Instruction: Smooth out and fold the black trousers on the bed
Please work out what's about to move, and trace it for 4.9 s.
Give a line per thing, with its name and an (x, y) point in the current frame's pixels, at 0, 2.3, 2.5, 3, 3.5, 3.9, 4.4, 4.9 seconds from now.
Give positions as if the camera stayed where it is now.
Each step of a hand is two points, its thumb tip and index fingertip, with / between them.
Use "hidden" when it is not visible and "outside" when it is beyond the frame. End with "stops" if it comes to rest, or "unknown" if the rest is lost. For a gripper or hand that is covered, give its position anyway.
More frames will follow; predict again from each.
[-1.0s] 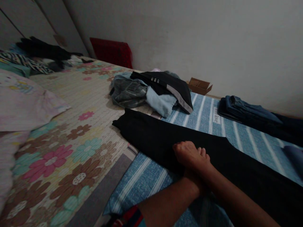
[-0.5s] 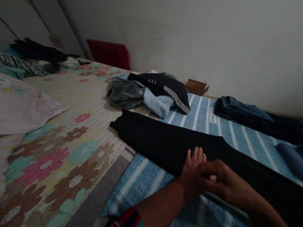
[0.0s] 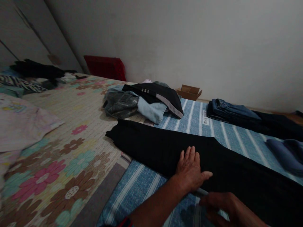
black trousers: (208, 160) hidden (215, 162) (234, 174) (230, 174) (232, 175) (237, 179) (232, 177)
right hand: (207, 214)/(200, 209) (170, 155)/(177, 139) (170, 155)/(177, 139) (225, 137)/(210, 141) (209, 147)/(210, 148) (210, 149)/(209, 148) (211, 151)/(210, 148) (211, 152)/(209, 149)

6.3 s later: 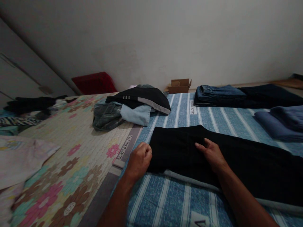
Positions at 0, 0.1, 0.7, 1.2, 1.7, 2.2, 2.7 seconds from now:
left hand: (149, 151)/(151, 156) (147, 154)/(147, 160) (142, 172)/(143, 160) (148, 165)/(146, 154) (147, 160)/(145, 148) (145, 160)/(147, 148) (145, 159)/(148, 148)
right hand: (194, 143)/(194, 140) (194, 143)/(194, 140) (195, 144)/(195, 140) (195, 144)/(195, 140) (194, 140)/(194, 137) (195, 142)/(197, 135) (196, 142)/(199, 133)

